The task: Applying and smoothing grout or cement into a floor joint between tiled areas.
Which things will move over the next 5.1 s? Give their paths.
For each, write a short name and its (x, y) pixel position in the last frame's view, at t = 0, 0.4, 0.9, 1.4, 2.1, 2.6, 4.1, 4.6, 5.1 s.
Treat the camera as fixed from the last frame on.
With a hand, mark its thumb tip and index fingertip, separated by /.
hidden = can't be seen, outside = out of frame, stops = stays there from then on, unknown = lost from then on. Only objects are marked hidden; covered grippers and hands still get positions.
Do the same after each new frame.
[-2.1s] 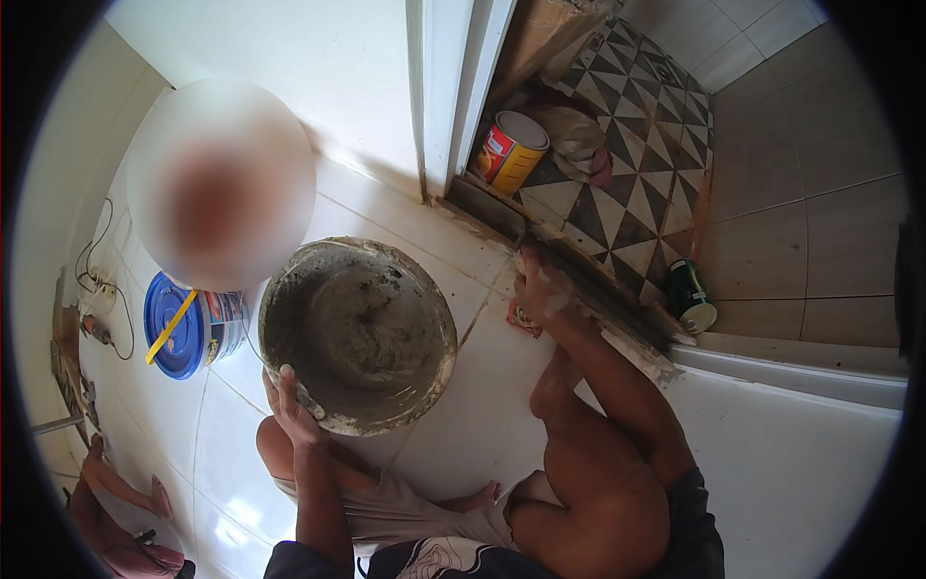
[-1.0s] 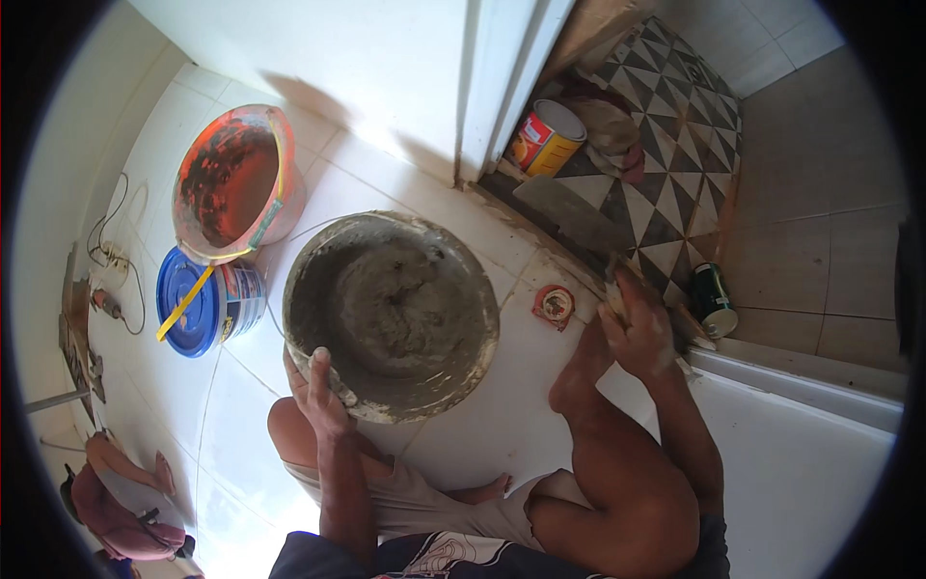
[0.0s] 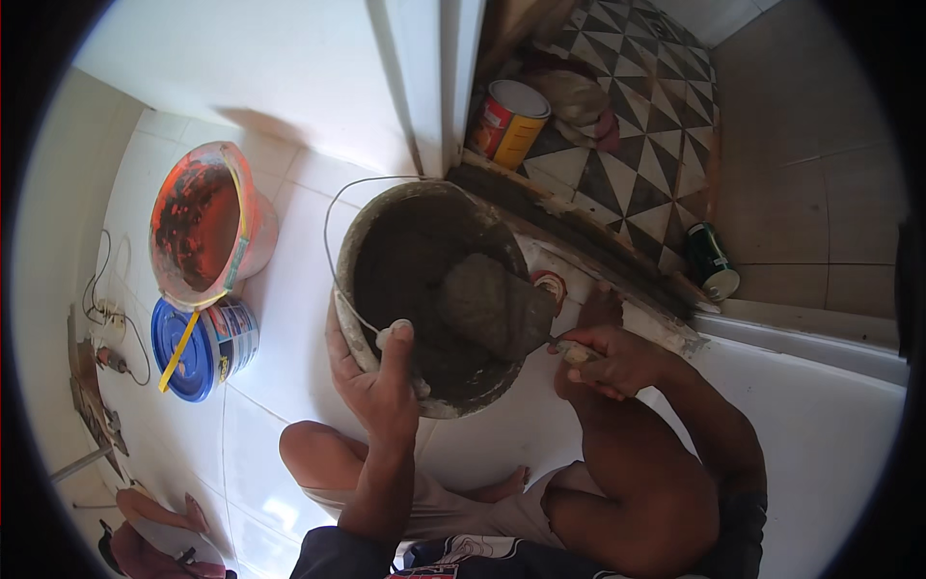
grey cement bucket: (430, 298) (451, 288) (416, 304) (380, 330) (385, 329) (437, 317) (382, 319) stops
wooden-handled trowel: (509, 316) (550, 264) (573, 237) (576, 241) (585, 255) (481, 271) (631, 273) (608, 269) (617, 265)
left hand: (400, 323)/(345, 286) (407, 308)/(357, 274) (336, 340)/(311, 312) (300, 375)/(295, 349) (308, 375)/(295, 347) (406, 376)/(345, 346) (292, 358)/(293, 328) (245, 394)/(240, 373) (319, 467)/(314, 479)
right hand: (571, 376)/(553, 354) (601, 339)/(581, 311) (601, 296)/(608, 259) (603, 302)/(605, 266) (611, 328)/(625, 288) (533, 339)/(526, 301) (646, 328)/(653, 293) (629, 325)/(638, 290) (633, 326)/(644, 293)

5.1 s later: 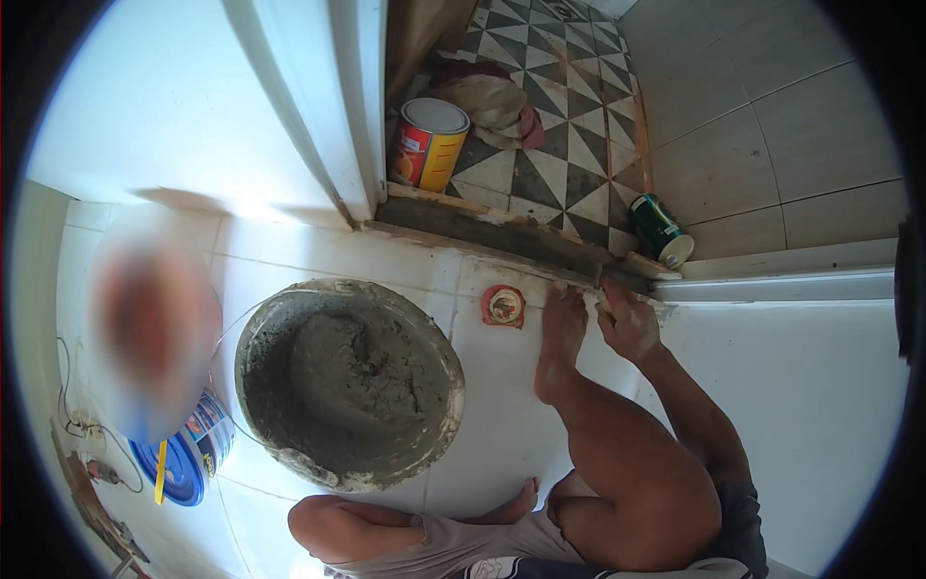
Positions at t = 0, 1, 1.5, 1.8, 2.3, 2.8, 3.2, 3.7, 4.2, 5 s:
grey cement bucket: (349, 384) (349, 384) (349, 384) (386, 377) (450, 377) (369, 369) (332, 385) (342, 386) (346, 388) (359, 392)
wooden-handled trowel: (569, 261) (403, 367) (363, 341) (441, 363) (469, 405) (544, 326) (624, 264) (614, 279) (600, 279) (603, 283)
left hand: (331, 529)/(331, 541) (325, 531)/(334, 550) (256, 427)/(252, 393) (323, 430)/(301, 390) (455, 416)/(390, 369) (272, 419)/(282, 382) (250, 430)/(270, 393) (248, 431)/(269, 394) (248, 433)/(267, 394) (243, 425)/(265, 390)
right hand: (599, 315)/(602, 281) (498, 410)/(477, 368) (447, 375)/(420, 339) (521, 391)/(510, 372) (519, 439)/(516, 430) (612, 382)/(584, 358) (655, 331)/(649, 306) (642, 325)/(645, 298) (633, 323)/(631, 295) (621, 331)/(629, 301)

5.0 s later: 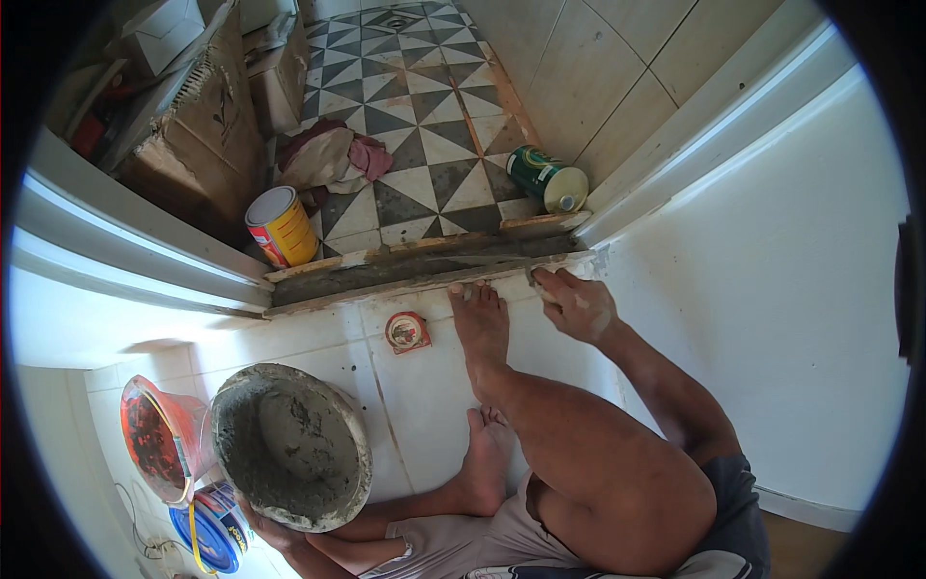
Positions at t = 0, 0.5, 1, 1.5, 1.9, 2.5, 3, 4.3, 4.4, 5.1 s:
wooden-handled trowel: (501, 265) (413, 313) (292, 436) (278, 415) stops
green tin can: (547, 179) (547, 179) (547, 179) (538, 176) (540, 179) (530, 171) (487, 185) (514, 182) stops
left hand: (240, 495)/(248, 465) (210, 480)/(188, 477) (191, 505)/(186, 481) (395, 280)/(377, 230) (443, 273)/(423, 255) stops
right hand: (546, 304)/(536, 270) (480, 348)/(466, 317) (343, 446)/(314, 415) (519, 193)/(543, 153) (527, 198)/(559, 158) (512, 175)/(552, 167) (465, 186)/(501, 182) (514, 206)/(546, 179) (515, 208)/(546, 184) (511, 205)/(546, 160)

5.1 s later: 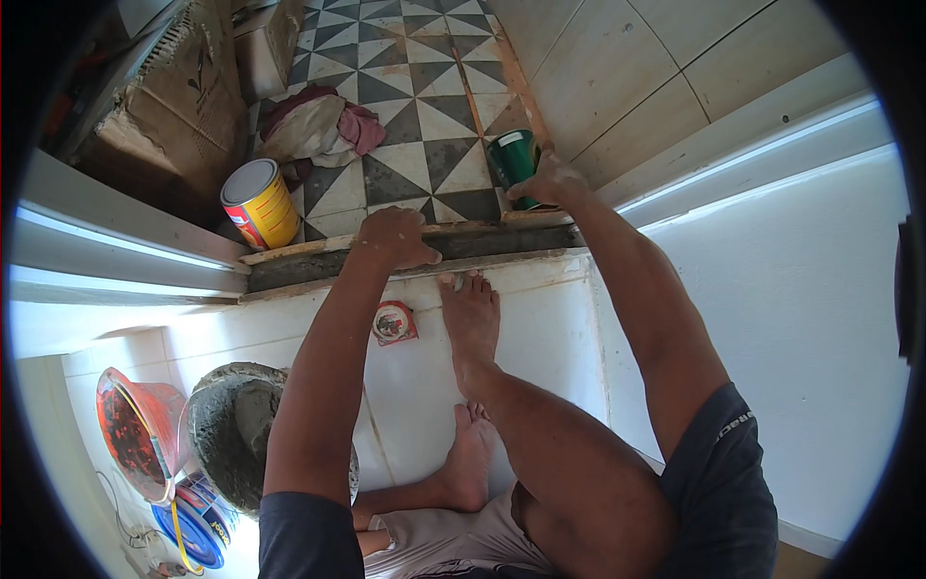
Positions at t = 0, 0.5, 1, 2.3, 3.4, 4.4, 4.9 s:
green tin can: (518, 168) (532, 158) (540, 178) stops
right hand: (510, 191)/(551, 146) (522, 203)/(564, 143) (535, 171)/(556, 144) (515, 180)/(556, 148) (505, 161)/(539, 148) (512, 175)/(533, 154) (511, 165)/(533, 156)

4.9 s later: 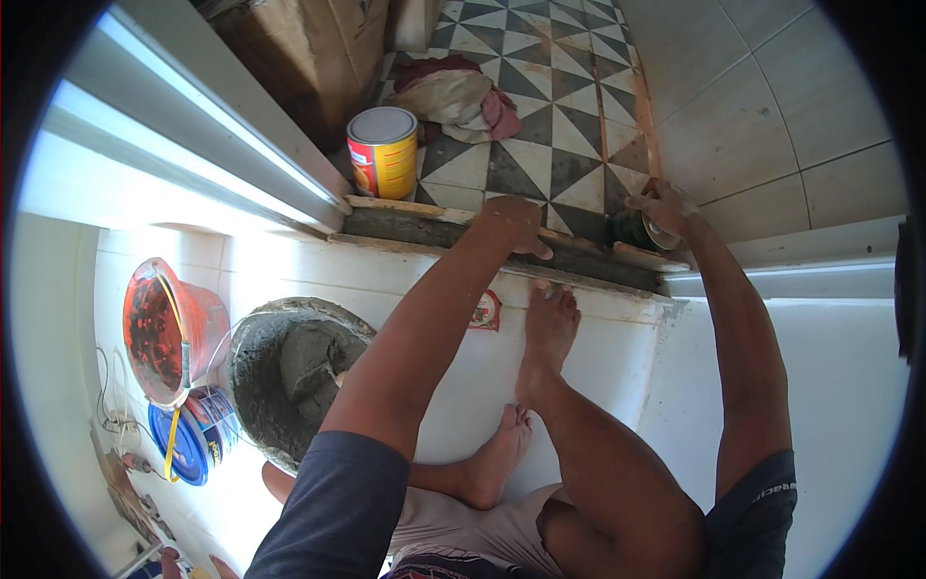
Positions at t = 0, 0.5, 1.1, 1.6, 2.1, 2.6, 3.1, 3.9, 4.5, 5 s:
grey cement bucket: (304, 381) (304, 381) (304, 381) (315, 390) (278, 400) (283, 410) (281, 399) (312, 381) stops
wooden-handled trowel: (323, 378) (323, 378) (323, 378) (316, 377) (306, 354) (349, 422) (381, 399) (658, 317) (642, 309) (617, 326)
green tin can: (644, 226) (640, 226) (621, 230) stops
left hand: (548, 258)/(520, 232) (528, 257)/(508, 220) (200, 415)/(180, 396) (254, 417)/(264, 394) (245, 427)/(242, 395) (272, 430)/(244, 382) (251, 410)/(248, 370) (216, 391)/(231, 366) (220, 399)/(234, 377) (221, 398)/(233, 375)
right hand: (628, 199)/(646, 197) (611, 179)/(633, 155) (524, 245)/(535, 197) (371, 384)/(363, 365) (396, 379)/(401, 349) (416, 440)/(439, 431) (484, 439)/(479, 418) (662, 393)/(673, 360) (503, 288)/(529, 288) (621, 385)/(639, 361)

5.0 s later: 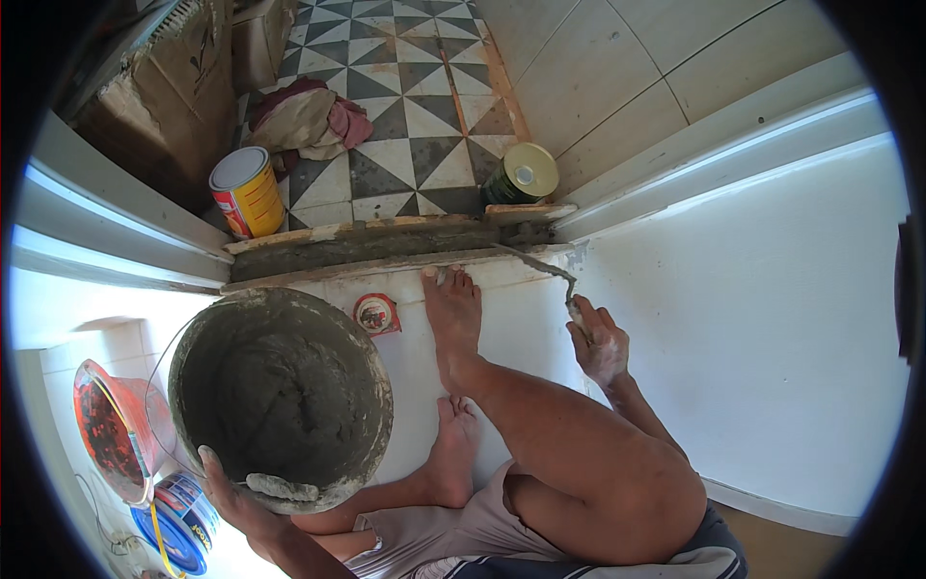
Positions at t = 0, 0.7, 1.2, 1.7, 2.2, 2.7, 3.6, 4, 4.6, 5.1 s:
grey cement bucket: (281, 400) (281, 406) (293, 400) (313, 396) (309, 385) (303, 386) (289, 400) (263, 427) (261, 435) (272, 427)
wooden-handled trowel: (547, 268) (542, 242) (391, 312) (395, 395) (409, 372) (554, 263) (563, 242) (560, 240) (546, 239) (474, 274)
left hand: (200, 455)/(205, 432) (205, 471)/(208, 441) (252, 454)/(230, 419) (303, 439)/(255, 401) (268, 430)/(239, 390) (223, 442)/(224, 414) (218, 471)/(213, 450) (201, 484)/(210, 454) (207, 491)/(212, 462) (213, 494)/(212, 462)
right hand: (573, 324)/(580, 296) (431, 275)/(454, 267) (496, 339)/(467, 303) (440, 398)/(450, 391) (497, 376)/(477, 361) (603, 330)/(595, 307) (608, 292)/(600, 268) (608, 294)/(595, 266) (604, 281)/(587, 256) (560, 327)/(540, 284)

